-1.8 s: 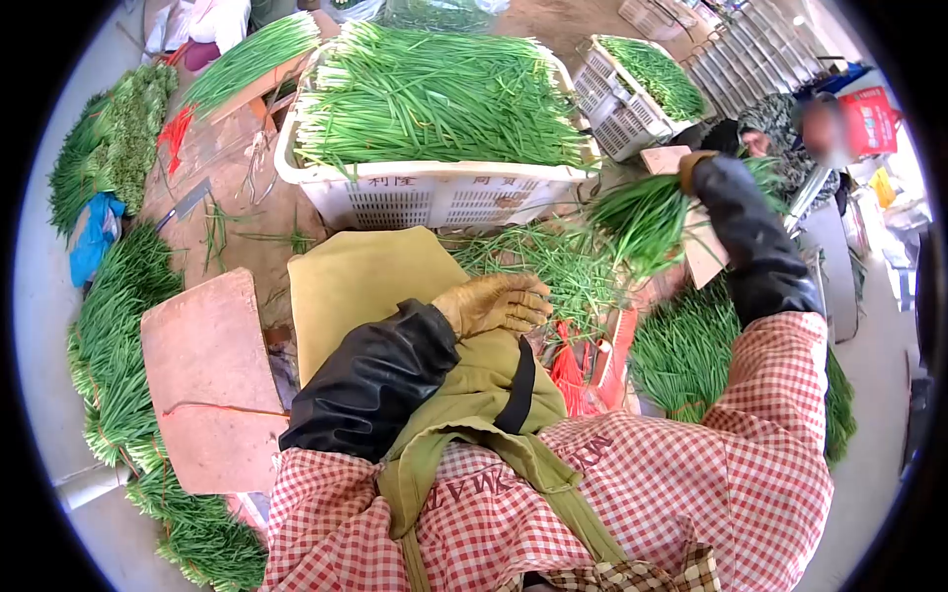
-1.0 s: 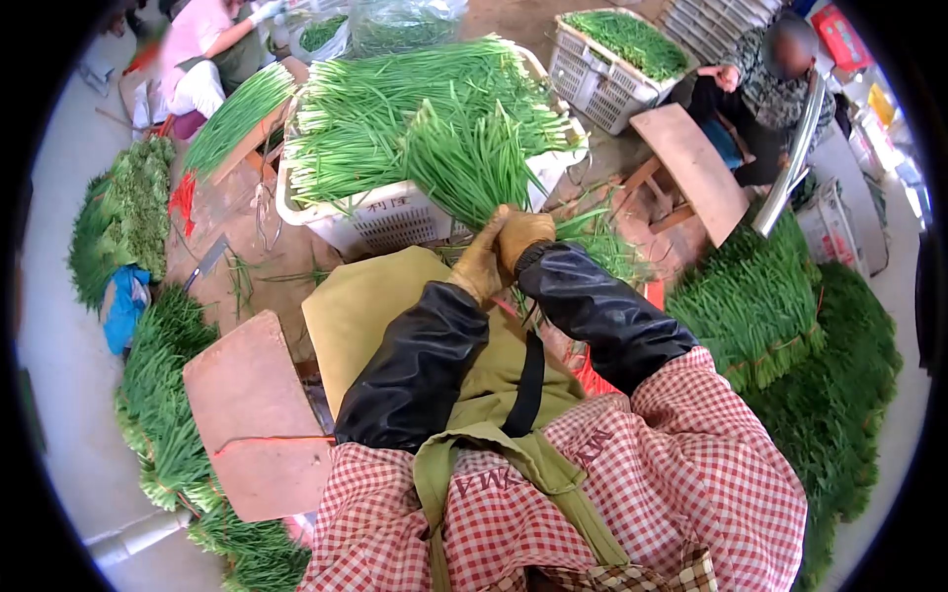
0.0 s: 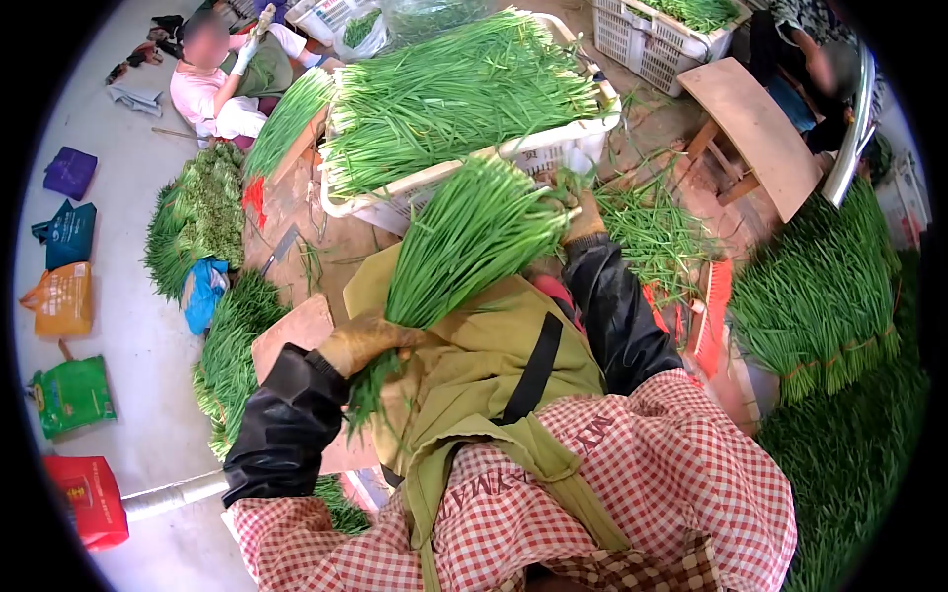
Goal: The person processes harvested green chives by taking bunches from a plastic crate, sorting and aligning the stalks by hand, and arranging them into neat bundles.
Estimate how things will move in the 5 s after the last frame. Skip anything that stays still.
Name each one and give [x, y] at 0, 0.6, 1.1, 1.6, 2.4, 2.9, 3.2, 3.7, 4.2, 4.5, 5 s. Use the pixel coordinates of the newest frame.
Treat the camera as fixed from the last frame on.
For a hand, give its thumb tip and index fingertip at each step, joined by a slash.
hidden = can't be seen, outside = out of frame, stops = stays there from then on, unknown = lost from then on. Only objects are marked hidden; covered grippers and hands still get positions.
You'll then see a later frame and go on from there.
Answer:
bunch of green chives: [459, 249] [427, 254] [422, 313] [434, 326] [432, 336] [431, 341] [456, 326] [459, 319] [460, 304] stops
left hand: [423, 335]/[425, 336] [340, 282]/[356, 239] [384, 387]/[375, 339] [401, 392]/[400, 348] [370, 397]/[385, 356] [373, 385]/[392, 358] [385, 374]/[413, 332] [405, 382]/[396, 330] [398, 370]/[406, 314] [396, 386]/[404, 320] [394, 383]/[403, 312]
right hand: [577, 171]/[558, 169] [556, 248]/[503, 278] [541, 225]/[533, 243] [494, 240]/[509, 239] [499, 197]/[508, 202] [519, 211]/[519, 191] [461, 224]/[439, 220] [526, 232]/[525, 215] [499, 232]/[487, 226] [507, 253]/[495, 256] [470, 232]/[485, 226]

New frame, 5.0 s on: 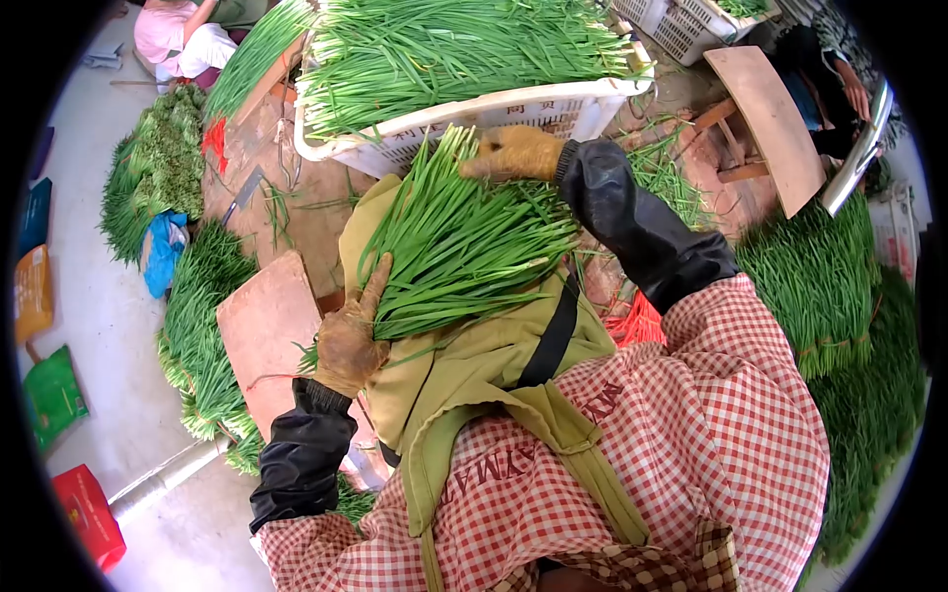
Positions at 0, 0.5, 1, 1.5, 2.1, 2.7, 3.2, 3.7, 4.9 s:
bunch of green chives: [447, 249] [445, 252] [456, 232] [503, 232] [604, 231] [472, 283] [474, 243] [470, 244] [455, 224]
left hand: [373, 343]/[383, 259] [378, 342]/[380, 262] [383, 337]/[388, 255] [421, 290]/[438, 208] [517, 307]/[508, 304] [439, 379]/[446, 376] [456, 352]/[450, 336] [460, 352]/[444, 326] [453, 332]/[443, 306]
right hand: [467, 163]/[483, 159] [468, 167]/[457, 172] [593, 115]/[575, 120] [606, 187]/[597, 191] [613, 197]/[576, 199] [604, 163]/[605, 173] [602, 166]/[593, 185] [532, 172]/[532, 127] [585, 182]/[546, 151]

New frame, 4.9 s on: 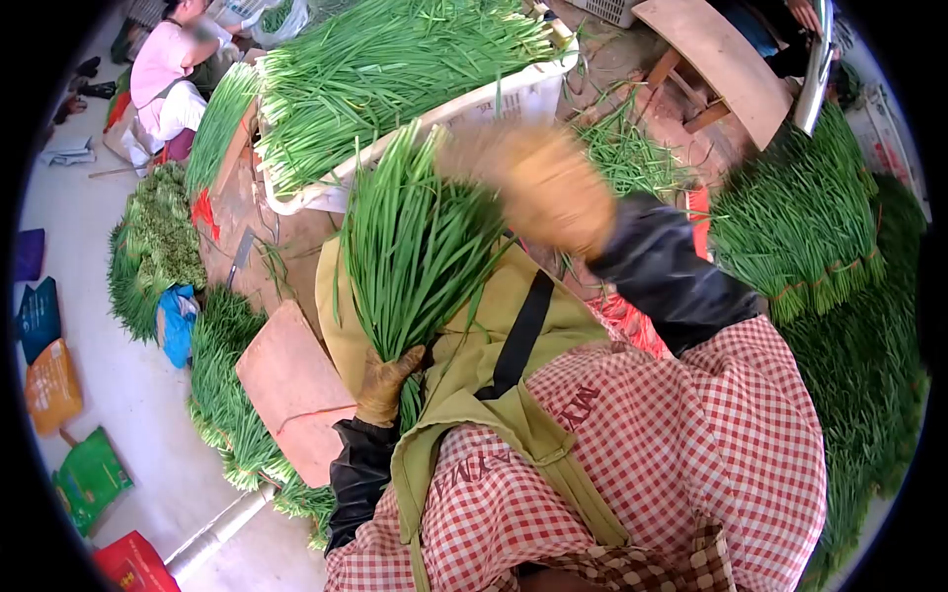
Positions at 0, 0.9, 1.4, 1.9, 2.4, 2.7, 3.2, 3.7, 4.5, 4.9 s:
bunch of green chives: [415, 249] [431, 242] [418, 255] [422, 265] [479, 279] [474, 270] [438, 252] [401, 252] [407, 257] [405, 259]
left hand: [423, 350]/[415, 327] [428, 353]/[424, 331] [430, 352]/[425, 326] [421, 362]/[416, 338] [421, 364]/[427, 343] [420, 363]/[425, 351] [380, 371]/[403, 373] [358, 351]/[386, 348] [358, 347]/[394, 341] [354, 358]/[392, 354]
right hand: [519, 189]/[473, 167] [550, 152]/[533, 158] [459, 185]/[463, 144] [475, 167]/[470, 148] [500, 186]/[487, 180] [567, 196]/[563, 191] [563, 216]/[561, 205] [496, 126]/[488, 129] [570, 142]/[580, 162] [433, 135]/[434, 99]

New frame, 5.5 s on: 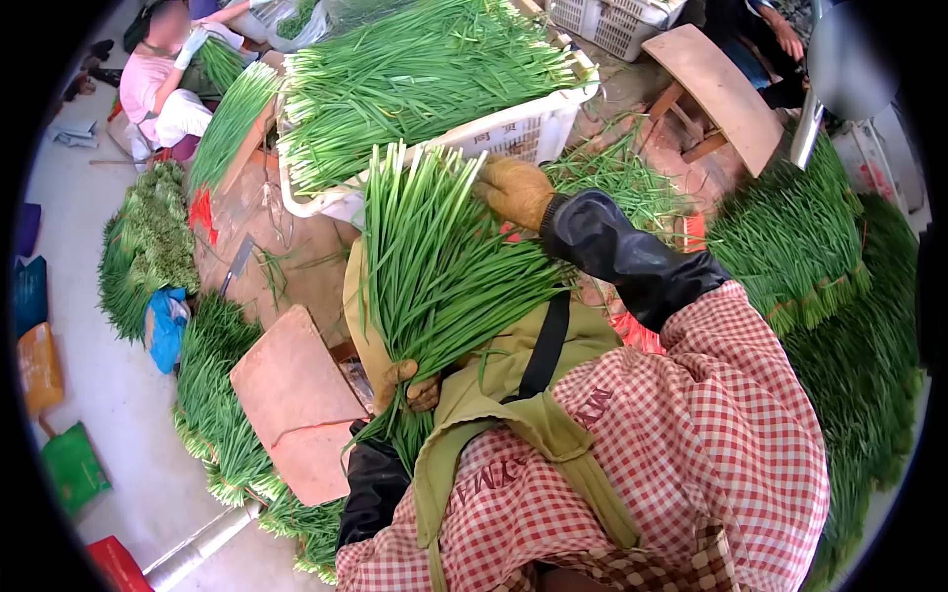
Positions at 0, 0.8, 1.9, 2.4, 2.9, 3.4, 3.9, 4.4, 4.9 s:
bunch of green chives: [441, 269] [427, 266] [435, 270] [435, 278] [452, 263] [435, 280] [424, 288] [422, 278] [393, 251]
left hand: [382, 378]/[422, 366] [399, 362]/[416, 382] [413, 366]/[427, 387] [409, 371]/[421, 392] [419, 349]/[437, 358] [396, 368]/[409, 372] [400, 371]/[402, 388] [386, 352]/[391, 350] [338, 310]/[345, 263]
right hand: [481, 182]/[480, 170] [468, 168]/[446, 162] [482, 114]/[485, 137] [515, 128]/[536, 127] [467, 123]/[476, 125] [534, 185]/[539, 180] [523, 181]/[515, 186] [572, 169]/[576, 181] [566, 228]/[553, 215]

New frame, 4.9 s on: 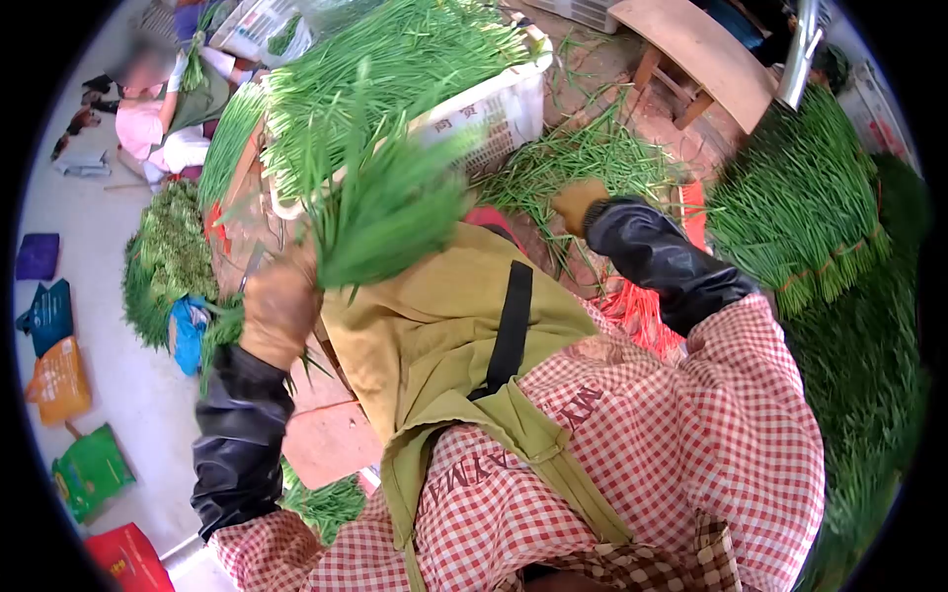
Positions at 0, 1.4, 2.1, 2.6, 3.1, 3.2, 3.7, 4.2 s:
bunch of green chives: [378, 215] [418, 263] [419, 237] [416, 249] [416, 245] [414, 243] [419, 246] [424, 247]
left hand: [310, 278]/[323, 224] [355, 367]/[352, 310] [355, 343]/[349, 276] [362, 335]/[340, 272] [377, 332]/[341, 271] [374, 331]/[339, 272] [373, 331]/[342, 270] [372, 331]/[352, 269]
right hand: [565, 208]/[551, 194] [431, 156]/[431, 127] [454, 146]/[449, 154] [470, 186]/[470, 192] [436, 161]/[428, 129] [437, 160]/[427, 121] [432, 176]/[425, 155] [474, 149]/[459, 139]

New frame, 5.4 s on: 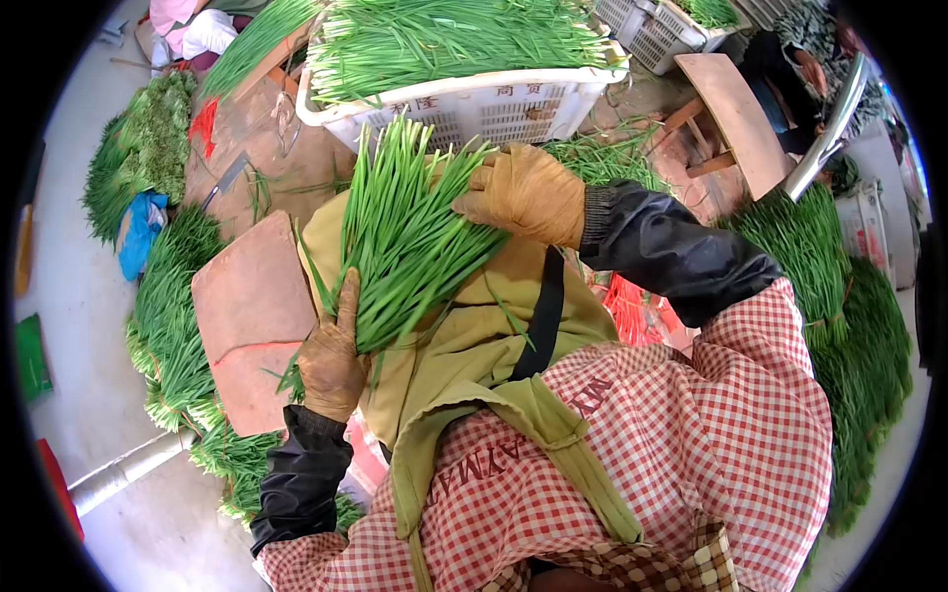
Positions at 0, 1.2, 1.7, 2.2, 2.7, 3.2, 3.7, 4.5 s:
bunch of green chives: [403, 244] [412, 174] [440, 90] [496, 249] [533, 237] [550, 213] [663, 179] [635, 143]
left hand: [370, 337]/[347, 273] [319, 189]/[376, 137] [289, 190]/[351, 76] [395, 339]/[383, 281] [461, 222]/[503, 220] [524, 202]/[540, 208] [664, 150]/[667, 159] [665, 156]/[648, 145]
right hand: [477, 211]/[474, 191] [573, 176]/[569, 183] [461, 148]/[404, 155] [599, 200]/[588, 187] [613, 201]/[625, 181] [593, 218]/[556, 193] [654, 125]/[626, 135] [657, 95]/[635, 87]

